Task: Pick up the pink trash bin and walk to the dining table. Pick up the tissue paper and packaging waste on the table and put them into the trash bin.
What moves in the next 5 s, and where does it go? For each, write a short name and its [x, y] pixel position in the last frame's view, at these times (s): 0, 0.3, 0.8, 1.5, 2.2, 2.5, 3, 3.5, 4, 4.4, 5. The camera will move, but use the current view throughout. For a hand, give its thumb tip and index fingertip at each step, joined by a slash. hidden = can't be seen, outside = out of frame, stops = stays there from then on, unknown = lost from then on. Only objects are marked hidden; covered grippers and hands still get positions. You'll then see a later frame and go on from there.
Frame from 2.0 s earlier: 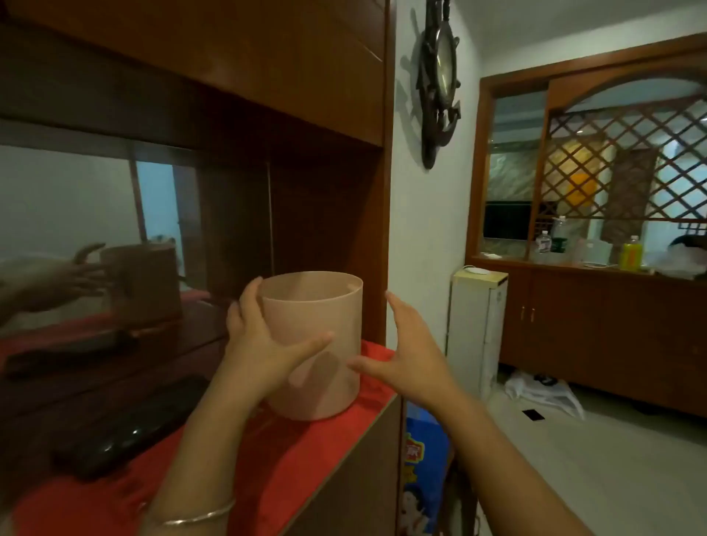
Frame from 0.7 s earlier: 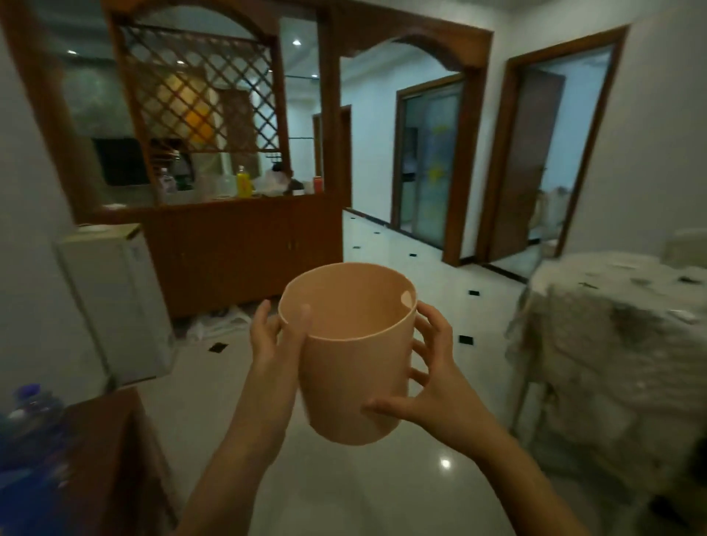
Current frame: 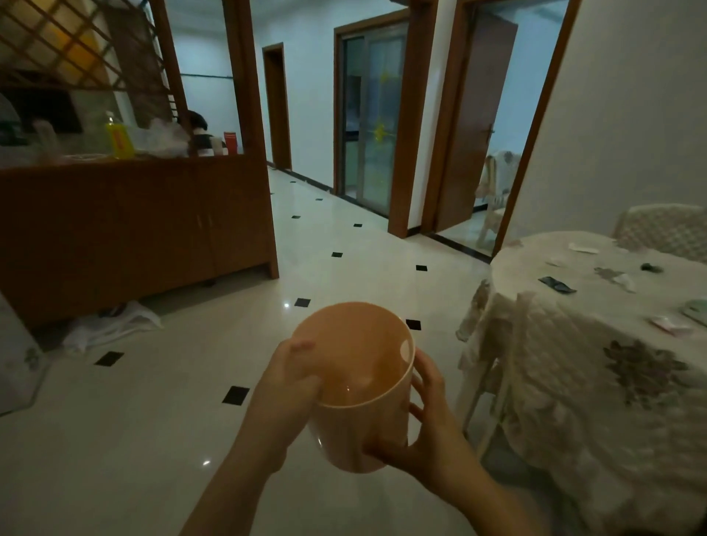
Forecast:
pink trash bin: [356, 381] [337, 286] [385, 231] [464, 199] [524, 198] [552, 196] [575, 202] [578, 207] [583, 206] [583, 209] [582, 215]
folded white tissue strip: [583, 249] [583, 249] [583, 249] [583, 249] [583, 249] [583, 249] [583, 249] [591, 240] [585, 214] [573, 215] [572, 220]
small crumpled white tissue: [556, 263] [556, 263] [556, 263] [556, 263] [556, 263] [556, 263] [556, 263] [556, 263] [556, 263] [556, 263] [591, 224]
left hand: [314, 377]/[322, 336] [316, 274]/[318, 258] [376, 223]/[373, 211] [457, 193]/[460, 180] [526, 188]/[533, 182] [554, 189]/[561, 182] [580, 195]/[589, 191] [575, 202]/[591, 197] [582, 201]/[596, 199] [584, 203]/[604, 202] [585, 209]/[607, 207]
right hand: [356, 448]/[409, 341] [338, 319]/[376, 263] [383, 252]/[412, 223] [489, 217]/[509, 205] [539, 216]/[561, 214] [563, 223]/[585, 221] [569, 237]/[593, 240] [595, 235]/[597, 238] [576, 213]/[584, 213] [582, 237]/[596, 239] [591, 225]/[599, 222]

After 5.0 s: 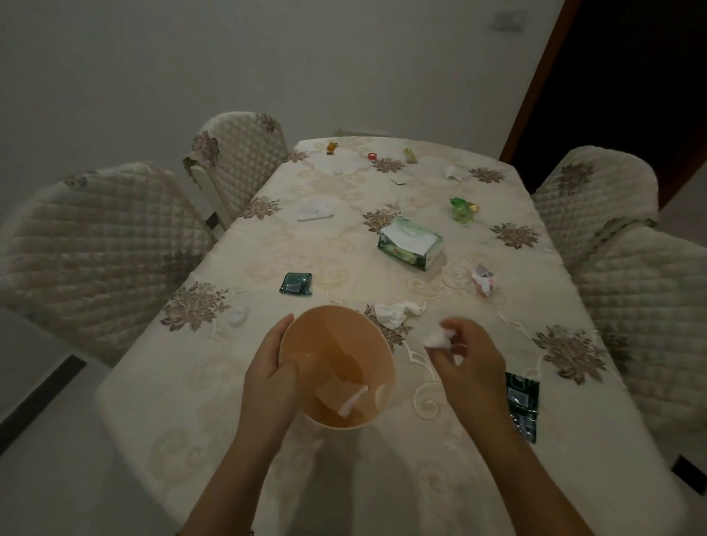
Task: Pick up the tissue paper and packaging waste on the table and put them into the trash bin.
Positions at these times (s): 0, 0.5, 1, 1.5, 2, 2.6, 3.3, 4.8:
pink trash bin: [337, 368] [384, 375] [437, 357] [454, 352] [401, 339] [312, 320] [303, 336] [257, 277]
folded white tissue strip: [342, 397] [390, 413] [446, 393] [467, 386] [416, 380] [326, 354] hidden [265, 309]
small crumpled white tissue: [440, 338] [362, 388] [422, 364] [441, 360] hidden hidden hidden hidden
large black-green packet: [521, 407] [521, 407] [516, 406] [532, 320] [392, 359] [305, 339] [309, 367] [252, 295]
long twisted white tissue: [398, 314] [398, 314] hidden hidden hidden [385, 322] hidden hidden
small dark green packet: [296, 284] [296, 284] [296, 284] [296, 284] [296, 284] [296, 284] [296, 284] [270, 256]
left hand: [295, 361]/[295, 307] [350, 358]/[345, 312] [402, 348]/[394, 300] [422, 345]/[407, 300] [371, 329]/[352, 290] [276, 313]/[255, 281] [280, 335]/[252, 300] [229, 260]/[226, 233]
right hand: [428, 340]/[435, 321] [417, 356]/[427, 316] [507, 402]/[529, 359] [543, 314]/[545, 307] [416, 310]/[415, 288] [391, 324]/[385, 317] [300, 345]/[282, 328] [269, 266]/[270, 253]

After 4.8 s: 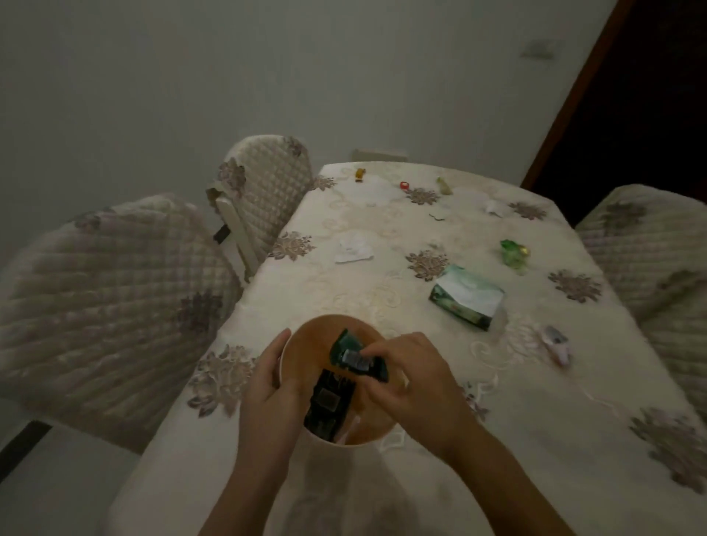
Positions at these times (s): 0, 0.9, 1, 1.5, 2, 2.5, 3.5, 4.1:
pink trash bin: [337, 381] [536, 373] [538, 371] [532, 386] [411, 494] outside outside outside
folded white tissue strip: [350, 429] [562, 414] [564, 412] [561, 429] hidden hidden hidden hidden
large black-green packet: [329, 406] [540, 394] [543, 393] [537, 411] outside outside outside outside
pink and white wrapper: [555, 345] [557, 344] [549, 342] [560, 301] [436, 528] outside [29, 498] outside
white bottle cap: [297, 387] [297, 387] [297, 387] [297, 387] [297, 387] [297, 387] [31, 423] outside
left hand: [302, 360]/[293, 318] [520, 356]/[482, 324] [525, 356]/[484, 325] [510, 380]/[472, 338] [391, 497]/[343, 444] outside outside outside
right hand: [359, 375]/[357, 352] [559, 357]/[569, 332] [554, 356]/[555, 335] [570, 314]/[572, 300] [438, 529]/[401, 479] [315, 431]/[323, 393] outside outside

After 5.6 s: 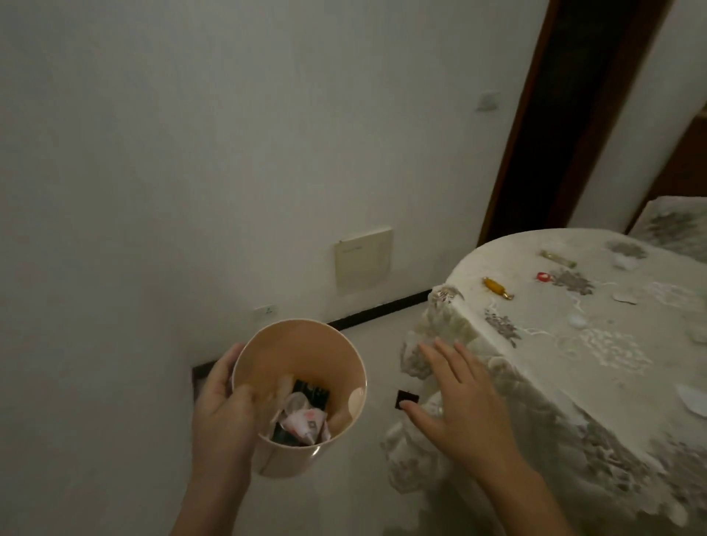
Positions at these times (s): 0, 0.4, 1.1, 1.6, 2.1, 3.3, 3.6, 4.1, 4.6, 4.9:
pink trash bin: [299, 393] [325, 252] [412, 208] [446, 206] [482, 201] [526, 208] [526, 206] [530, 197] [534, 197] [541, 208]
large black-green packet: [308, 400] [328, 257] [410, 210] [444, 207] [481, 203] [524, 207] [525, 205] [529, 197] [533, 196] [539, 207]
pink and white wrapper: [305, 424] [322, 265] [403, 213] [436, 209] [472, 206] hidden hidden hidden hidden hidden
white bottle cap: [296, 404] [319, 256] [404, 205] [439, 201] [475, 196] hidden hidden hidden hidden hidden
orange sausage wrapper: [496, 288] [496, 288] [496, 288] [488, 287] [493, 187] [514, 212] [511, 211] [519, 201] [523, 200] [527, 212]
red bottle cap: [544, 276] [544, 276] [544, 276] [544, 276] [544, 276] [560, 201] [517, 207] [525, 196] [530, 195] [535, 206]
flat gold wrapper: [558, 259] [558, 259] [558, 259] [558, 259] [558, 259] [558, 259] [558, 259] [556, 257] [565, 243] [559, 207]
left hand: [253, 384]/[253, 336] [304, 241]/[303, 218] [407, 196]/[415, 188] [447, 196]/[452, 187] [482, 189]/[492, 183] [530, 199]/[541, 195] [529, 199]/[541, 193] [533, 190]/[538, 183] [538, 190]/[544, 183] [545, 200]/[557, 194]
right hand: [402, 403]/[420, 344] [378, 264]/[397, 233] [452, 242]/[474, 230] [475, 297]/[480, 286] [487, 187]/[493, 183] [554, 201]/[566, 196] [526, 199]/[537, 198] [544, 249]/[570, 256] [564, 243]/[557, 242] [558, 201]/[561, 203]

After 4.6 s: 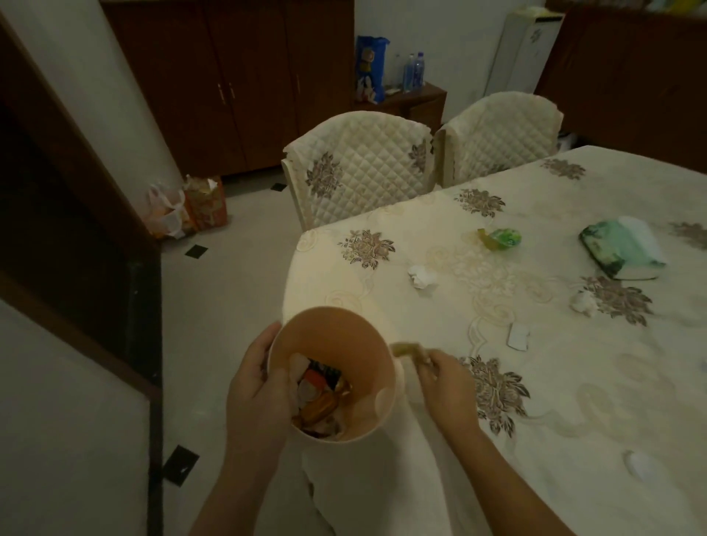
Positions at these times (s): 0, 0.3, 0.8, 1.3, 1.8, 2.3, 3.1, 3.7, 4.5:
pink trash bin: [333, 375] [397, 391] [512, 423] [584, 405] [606, 411] [659, 387] [660, 359] [562, 352] [493, 304]
large black-green packet: [324, 374] [388, 393] [506, 427] [576, 404] hidden hidden hidden hidden hidden
orange sausage wrapper: [320, 408] [380, 426] hidden hidden hidden hidden hidden hidden hidden
red bottle cap: [314, 380] [377, 397] [492, 425] [566, 404] [587, 408] [633, 383] [649, 358] hidden hidden
flat gold wrapper: [409, 351] [429, 358] [495, 464] [559, 439] [589, 449] [628, 414] [637, 386] [553, 386] [490, 332]
white bottle cap: [640, 464] [640, 464] [634, 459] [629, 453] [593, 397] [651, 390] [662, 363] hidden hidden
flat white tissue sheet: outside outside outside outside outside outside outside [556, 335] [489, 294]
left hand: [305, 347]/[285, 317] [370, 363]/[358, 322] [482, 389]/[475, 337] [565, 371]/[547, 323] [574, 372]/[578, 329] [635, 351]/[615, 309] [638, 319]/[615, 290] [534, 319]/[525, 288] [459, 280]/[453, 255]
right hand: [420, 358]/[417, 369] [435, 359]/[427, 350] [627, 424]/[641, 395] [645, 482]/[633, 449] [589, 393]/[584, 369] outside outside [592, 332]/[581, 314] [585, 303]/[579, 293]

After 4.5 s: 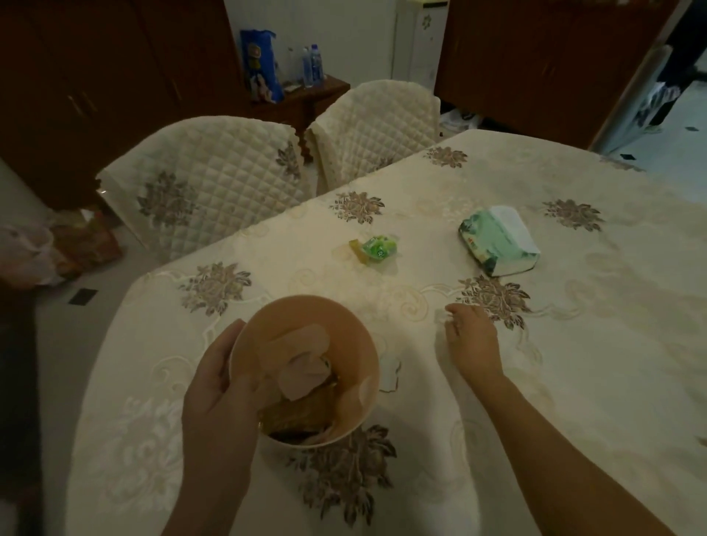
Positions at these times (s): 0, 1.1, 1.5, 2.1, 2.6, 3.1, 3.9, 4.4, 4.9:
pink trash bin: [304, 371] [209, 439] [185, 470] outside [5, 327] [126, 250] [168, 203] [247, 186] [250, 185]
flat gold wrapper: [298, 414] [210, 497] outside hidden hidden hidden hidden hidden hidden
flat white tissue sheet: [294, 360] [190, 436] [162, 474] outside outside [115, 239] [167, 193] [249, 175] [254, 173]
small white card: [389, 374] [385, 369] [212, 437] outside outside [92, 263] [140, 213] [229, 190] [235, 189]
crumpled white tissue ball: [277, 314] [277, 314] [277, 314] [277, 314] [277, 314] [220, 237] [173, 215] [249, 196] [255, 195]
crumpled bright green wrapper: [379, 248] [379, 248] [379, 248] [379, 248] [379, 248] [379, 248] [379, 248] [379, 248] [381, 229]
left hand: [252, 348]/[240, 315] [138, 428]/[126, 386] [125, 462]/[101, 409] outside outside [103, 219]/[119, 206] [162, 176]/[174, 163] [238, 156]/[250, 149] [244, 158]/[249, 145]
right hand: [453, 319]/[448, 307] [368, 384]/[383, 348] [184, 479]/[219, 368] [125, 390]/[168, 342] [235, 338]/[260, 300] [199, 238]/[205, 223] [267, 239]/[288, 222] [367, 258]/[381, 229] [375, 237]/[383, 229]

